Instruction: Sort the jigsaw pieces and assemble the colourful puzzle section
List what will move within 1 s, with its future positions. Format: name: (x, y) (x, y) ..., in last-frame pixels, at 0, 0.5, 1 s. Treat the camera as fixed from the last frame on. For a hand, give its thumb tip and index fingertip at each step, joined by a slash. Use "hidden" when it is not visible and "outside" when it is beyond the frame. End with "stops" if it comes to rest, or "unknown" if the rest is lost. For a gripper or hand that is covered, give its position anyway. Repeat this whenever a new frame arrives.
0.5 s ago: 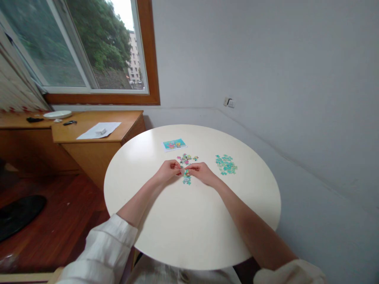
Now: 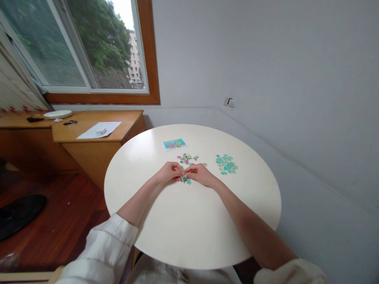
green and white jigsaw piece: (183, 177) (182, 174) (178, 168)
colourful jigsaw piece: (185, 174) (185, 172) (192, 164)
left hand: (187, 174)/(181, 174) (185, 172)/(180, 172) (176, 168)/(173, 168)
right hand: (186, 175)/(183, 175) (186, 173)/(184, 172) (196, 165)/(192, 165)

